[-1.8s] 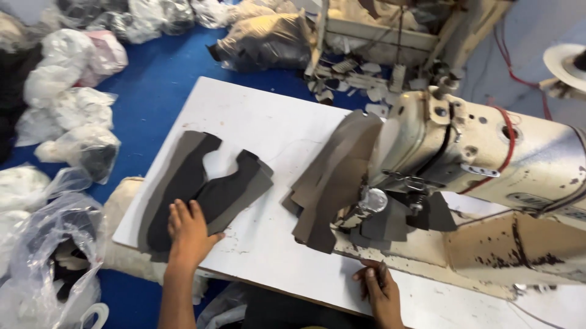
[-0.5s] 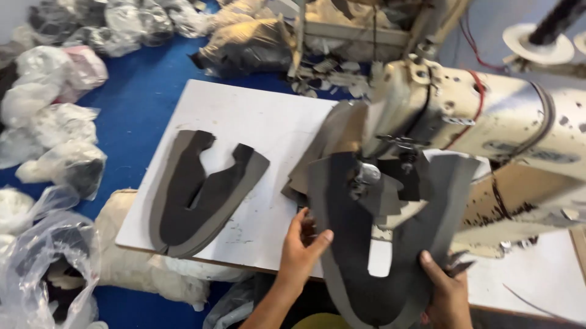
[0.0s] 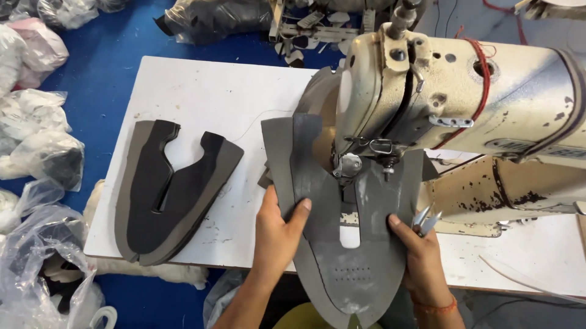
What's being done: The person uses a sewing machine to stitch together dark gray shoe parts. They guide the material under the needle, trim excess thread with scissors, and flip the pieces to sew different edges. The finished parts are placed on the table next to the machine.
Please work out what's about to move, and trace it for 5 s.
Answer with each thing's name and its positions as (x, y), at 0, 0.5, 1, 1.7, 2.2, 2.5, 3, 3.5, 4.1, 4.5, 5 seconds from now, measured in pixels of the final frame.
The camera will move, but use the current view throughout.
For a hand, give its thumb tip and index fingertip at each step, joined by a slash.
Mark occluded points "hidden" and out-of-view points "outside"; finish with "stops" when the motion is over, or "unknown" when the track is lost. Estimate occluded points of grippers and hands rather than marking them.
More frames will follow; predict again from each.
dark gray shoe upper: (346, 224) (336, 197) (331, 187) (340, 175) (322, 179) (337, 188) (329, 175) (331, 160) (342, 185) (339, 186) (351, 183)
thread snips: (424, 222) (409, 210) (400, 196) (409, 202) (416, 207) (415, 214) (406, 210) (403, 183) (352, 237) (358, 273) (377, 188)
left hand: (307, 201)/(298, 187) (301, 182)/(297, 168) (301, 166)/(300, 152) (310, 139)/(309, 140) (276, 163)/(254, 148) (327, 191)/(321, 180) (321, 185)/(318, 176) (325, 170)/(321, 161) (335, 151)/(336, 149) (300, 149)/(282, 127) (335, 189)/(334, 187)
right hand: (393, 218)/(393, 200) (381, 205)/(379, 191) (382, 192)/(377, 182) (377, 155)/(387, 161) (389, 212)/(402, 194) (384, 219)/(393, 192) (375, 213)/(378, 199) (376, 183)/(377, 188) (332, 230)/(330, 207) (338, 265)/(321, 256) (360, 192)/(352, 175)

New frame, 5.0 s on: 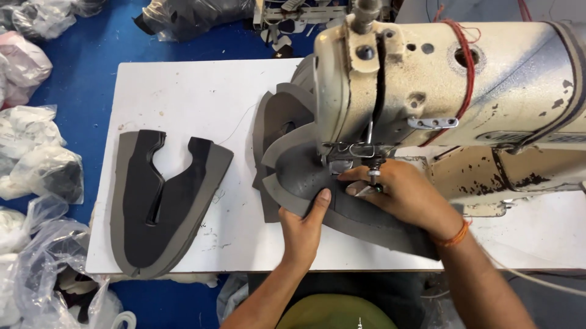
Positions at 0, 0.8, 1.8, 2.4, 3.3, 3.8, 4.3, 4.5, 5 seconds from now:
dark gray shoe upper: (339, 192) (343, 206) (317, 192) (316, 189) (323, 172) stops
dark gray shoe upper: (163, 201) (163, 201) (163, 201) (163, 201) (163, 201) (172, 209) (366, 227) (386, 270) (358, 239)
thread snips: (371, 188) (347, 208) (389, 173) (362, 200) (360, 233) (348, 240) (409, 271) (459, 260) (430, 221)
left hand: (327, 192)/(327, 190) (317, 155)/(312, 155) (320, 192)/(313, 180) (316, 187)/(313, 179) (258, 181)/(237, 155) (190, 220)/(177, 207) (364, 305)/(362, 274) (310, 274)/(264, 244) (320, 230)/(316, 215)
right hand: (353, 194)/(343, 177) (335, 200)/(335, 177) (373, 179)/(373, 163) (335, 201)/(339, 181) (349, 234)/(349, 225) (337, 238)/(331, 235) (371, 276)/(368, 248) (422, 254)/(420, 230) (403, 223)/(397, 211)

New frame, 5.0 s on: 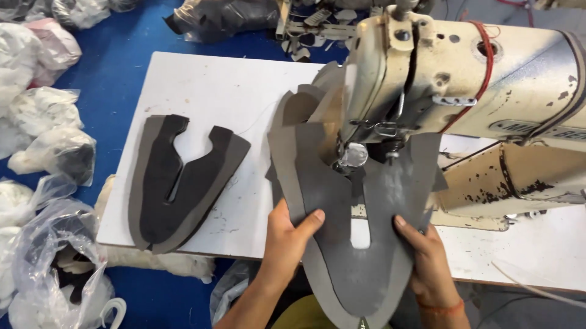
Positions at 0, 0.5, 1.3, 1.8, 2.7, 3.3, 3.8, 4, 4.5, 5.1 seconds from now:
dark gray shoe upper: (357, 224) (341, 195) (334, 178) (336, 172) (323, 168) (331, 169) (329, 162) (328, 153) (333, 159) (338, 176)
thread snips: (427, 219) (411, 199) (426, 190) (411, 194) (384, 201) (405, 206) (403, 192) (403, 185) (381, 197) (346, 220)
left hand: (322, 214)/(319, 200) (312, 181)/(310, 172) (277, 149)/(291, 154) (297, 128)/(302, 128) (317, 171)/(313, 158) (328, 177)/(324, 169) (327, 160)/(323, 149) (327, 159)/(324, 151) (325, 150)/(322, 147) (328, 155)/(331, 146)
right hand: (400, 219)/(396, 209) (383, 198)/(379, 190) (417, 198)/(430, 186) (388, 160)/(396, 169) (372, 200)/(376, 182) (371, 206)/(391, 178) (370, 196)/(377, 181) (375, 190)/(375, 179) (355, 199)/(352, 179) (330, 214)/(336, 190)

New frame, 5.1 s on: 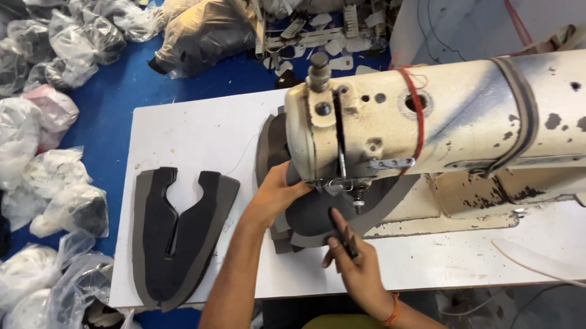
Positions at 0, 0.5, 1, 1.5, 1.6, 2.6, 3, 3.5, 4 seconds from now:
dark gray shoe upper: (330, 201) (339, 195) (327, 184) (328, 186) (329, 188) (329, 212) (321, 218) (311, 208) (303, 186)
thread snips: (348, 243) (397, 219) (372, 175) (367, 182) (366, 185) (352, 214) (344, 219) (338, 215) (382, 175)
left hand: (315, 181)/(318, 169) (290, 165)/(285, 156) (311, 193)/(311, 184) (314, 196)/(305, 185) (315, 193)/(307, 184) (308, 175)/(309, 169) (309, 177)/(304, 175) (311, 169)/(307, 169) (312, 196)/(309, 191)
right hand: (330, 241)/(333, 212) (376, 213)/(364, 206) (375, 176)/(345, 158) (366, 190)/(343, 179) (364, 194)/(343, 182) (336, 211)/(330, 189) (328, 216)/(329, 191) (320, 213)/(324, 192) (376, 180)/(381, 176)

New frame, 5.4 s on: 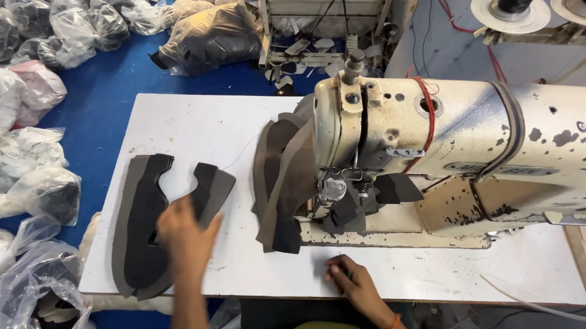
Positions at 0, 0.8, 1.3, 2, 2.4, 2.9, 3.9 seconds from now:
dark gray shoe upper: (163, 224) (172, 219) (206, 176) (354, 253) (331, 232) (325, 221) (323, 209)
thread snips: (342, 271) (339, 278) (344, 273) (425, 267) (398, 233) (390, 231) (399, 200)
left hand: (220, 218)/(184, 196) (197, 252)/(185, 240) (258, 255)/(253, 256) (311, 280)/(302, 262) (295, 226)/(294, 212) (301, 212)/(299, 201) (275, 180)/(286, 178)
right hand: (332, 267)/(326, 267) (320, 279)/(312, 275) (319, 285)/(317, 245) (400, 266)/(399, 254) (371, 234)/(368, 223) (364, 230)/(360, 223) (396, 213)/(405, 197)

